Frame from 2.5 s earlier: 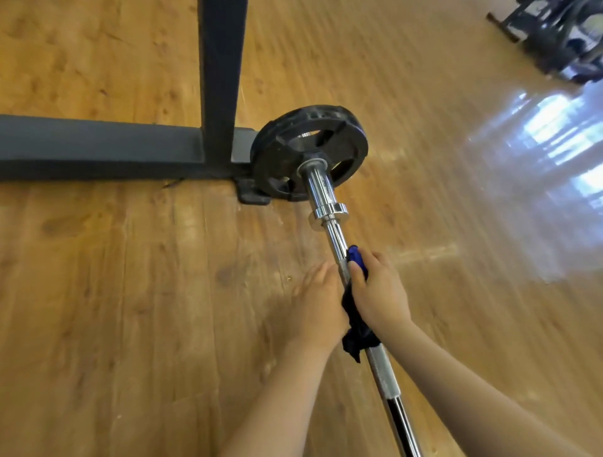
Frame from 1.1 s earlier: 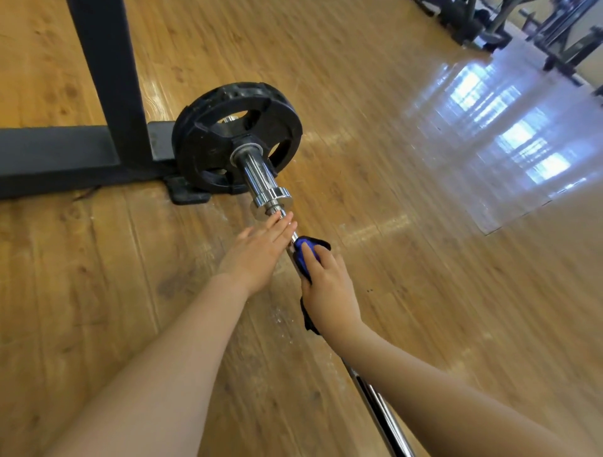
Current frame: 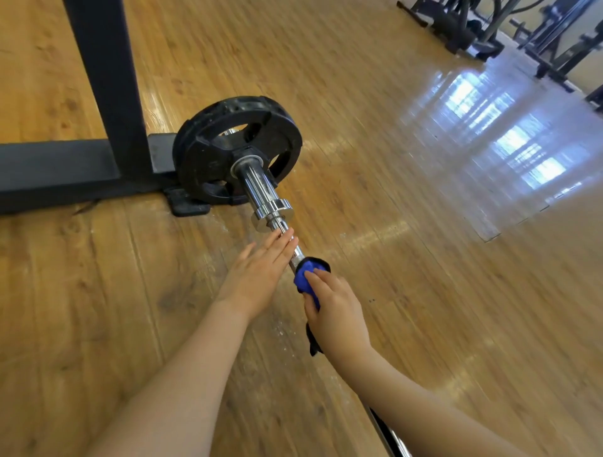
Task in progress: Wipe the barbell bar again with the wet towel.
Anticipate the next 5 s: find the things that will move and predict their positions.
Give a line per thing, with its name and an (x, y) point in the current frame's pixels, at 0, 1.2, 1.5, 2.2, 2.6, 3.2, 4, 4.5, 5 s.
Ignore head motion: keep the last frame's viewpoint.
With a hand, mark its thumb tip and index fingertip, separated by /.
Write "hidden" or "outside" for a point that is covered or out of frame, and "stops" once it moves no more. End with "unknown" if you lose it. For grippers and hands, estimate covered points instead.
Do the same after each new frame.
blue and black towel: (312, 290) (320, 310) (321, 316) (295, 264) (292, 265) (311, 277) (307, 279) (310, 285) (305, 283)
right hand: (306, 306)/(305, 281) (319, 294)/(300, 283) (309, 302)/(304, 298) (298, 287)/(286, 276) (294, 282)/(282, 270) (309, 313)/(311, 282) (310, 306)/(302, 282) (282, 293)/(302, 308) (293, 274)/(305, 252)

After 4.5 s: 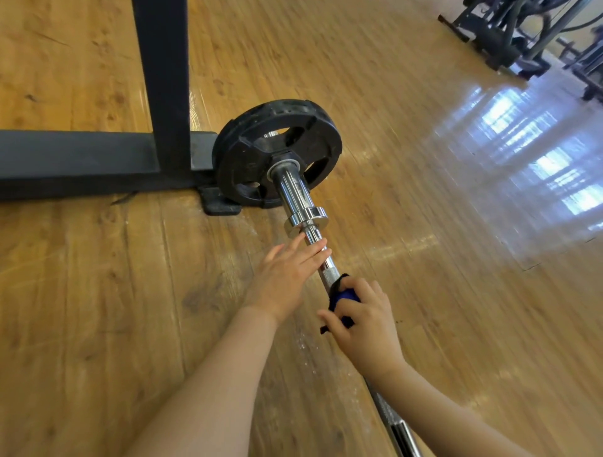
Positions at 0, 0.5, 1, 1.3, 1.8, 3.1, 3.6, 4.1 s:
blue and black towel: (344, 302) (336, 298) (337, 297) (325, 275) (330, 292) (331, 296) (344, 315) (328, 293)
left hand: (294, 268)/(332, 234) (297, 267)/(332, 233) (284, 287)/(321, 254) (285, 289)/(320, 254) (281, 281)/(319, 252) (293, 267)/(322, 247) (321, 257)/(327, 261) (305, 252)/(328, 237)
right hand: (313, 307)/(332, 325) (325, 287)/(338, 265) (329, 315)/(339, 294) (323, 300)/(331, 279) (327, 326)/(337, 281) (326, 328)/(338, 284) (330, 308)/(356, 267) (330, 304)/(333, 279)

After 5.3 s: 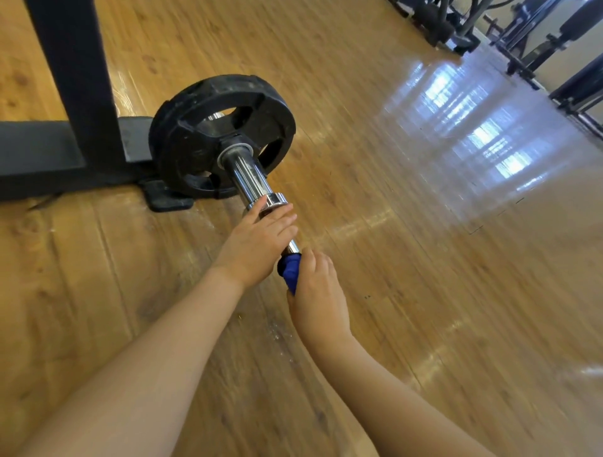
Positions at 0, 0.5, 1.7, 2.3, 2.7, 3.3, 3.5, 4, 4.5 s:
blue and black towel: (292, 273) (294, 280) (305, 274) (300, 287) (299, 283) (308, 312) (302, 297) (301, 295) (309, 306)
left hand: (266, 251)/(287, 232) (265, 247)/(285, 229) (277, 248)/(288, 231) (285, 252)/(298, 251) (301, 240)/(318, 231) (296, 242)/(321, 225) (295, 241)/(323, 223) (270, 259)/(300, 243) (288, 257)/(306, 251)
right hand: (294, 304)/(303, 268) (297, 310)/(306, 265) (299, 305)/(301, 258) (300, 322)/(311, 270) (298, 318)/(308, 267) (309, 354)/(318, 295) (303, 326)/(315, 275) (307, 315)/(320, 266) (303, 349)/(317, 292)

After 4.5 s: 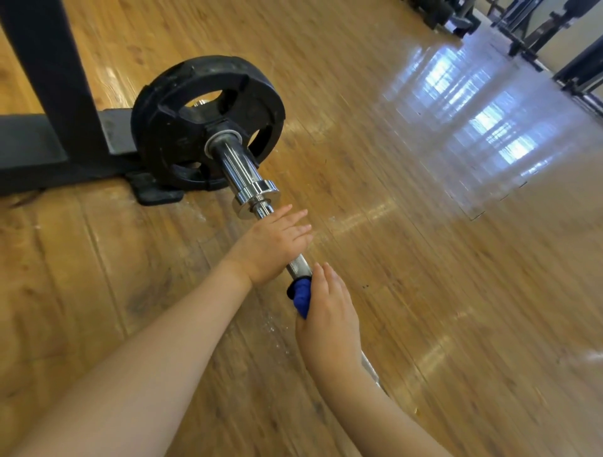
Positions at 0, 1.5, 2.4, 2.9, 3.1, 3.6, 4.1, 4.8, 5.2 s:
blue and black towel: (302, 297) (296, 286) (300, 290) (318, 311) (336, 346) (330, 332) (315, 321) (327, 346) (305, 308)
left hand: (280, 247)/(299, 241) (283, 258)/(306, 240) (298, 251)/(316, 239) (293, 250)/(321, 229) (293, 251)/(322, 230) (294, 252)/(326, 229) (293, 253)/(323, 228) (292, 251)/(322, 229) (286, 262)/(320, 227)
right hand: (297, 341)/(311, 282) (304, 296)/(306, 253) (309, 302)/(309, 264) (320, 356)/(321, 299) (340, 391)/(337, 330) (333, 378)/(330, 312) (325, 354)/(326, 297) (334, 383)/(337, 320) (320, 345)/(323, 289)

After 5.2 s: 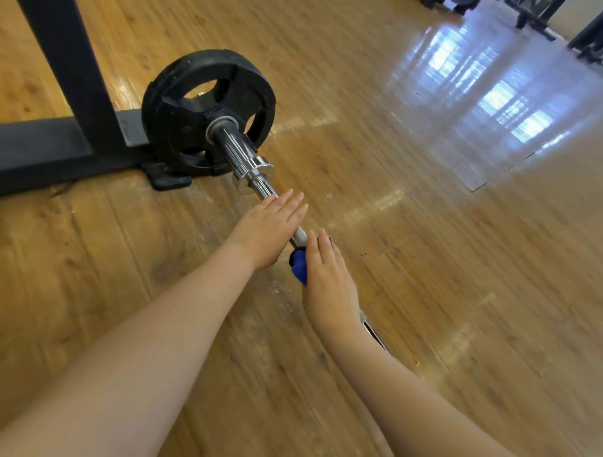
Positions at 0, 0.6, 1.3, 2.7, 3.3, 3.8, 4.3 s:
blue and black towel: (301, 266) (274, 215) (264, 209) (331, 304) (351, 334) (347, 323) (353, 343)
left hand: (282, 225)/(310, 193) (232, 206)/(251, 168) (239, 215)/(255, 176) (301, 236)/(334, 206) (308, 257)/(339, 225) (320, 277)/(346, 244) (351, 312)/(375, 277)
right hand: (316, 297)/(316, 248) (279, 214)/(281, 170) (272, 214)/(273, 175) (334, 337)/(339, 278) (350, 379)/(358, 314) (350, 354)/(356, 301) (352, 375)/(362, 329)

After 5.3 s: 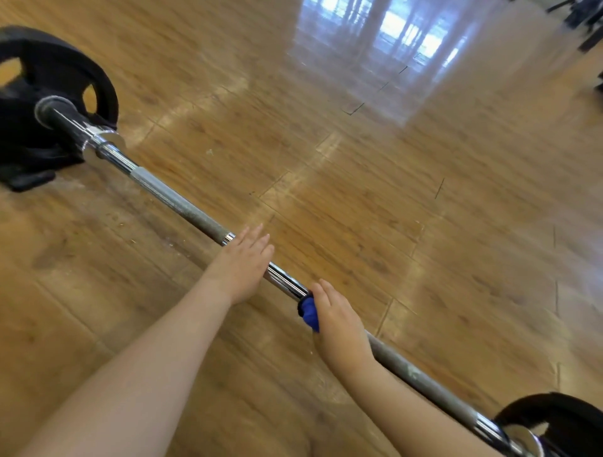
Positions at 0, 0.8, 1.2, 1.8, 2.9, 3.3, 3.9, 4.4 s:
blue and black towel: (311, 312) (319, 316) (360, 353) (365, 354) (395, 370) (406, 385) (384, 371) (382, 372)
left hand: (263, 262)/(277, 232) (298, 287)/(309, 259) (324, 306)/(339, 276) (329, 307)/(343, 274) (335, 308)/(349, 277) (334, 312)/(349, 279) (332, 314)/(351, 280) (350, 314)/(363, 296)
right hand: (319, 336)/(309, 296) (329, 321)/(315, 286) (370, 390)/(362, 337) (370, 389)/(363, 341) (395, 395)/(388, 351) (416, 423)/(406, 367) (392, 405)/(385, 351) (376, 399)/(381, 349)

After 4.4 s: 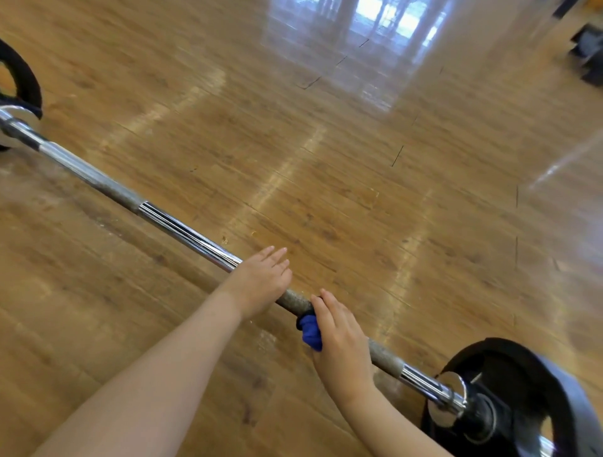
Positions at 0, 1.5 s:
blue and black towel: (313, 331) (302, 314)
left hand: (278, 275)/(295, 258) (285, 271)/(307, 250)
right hand: (309, 358)/(310, 307) (301, 335)/(297, 289)

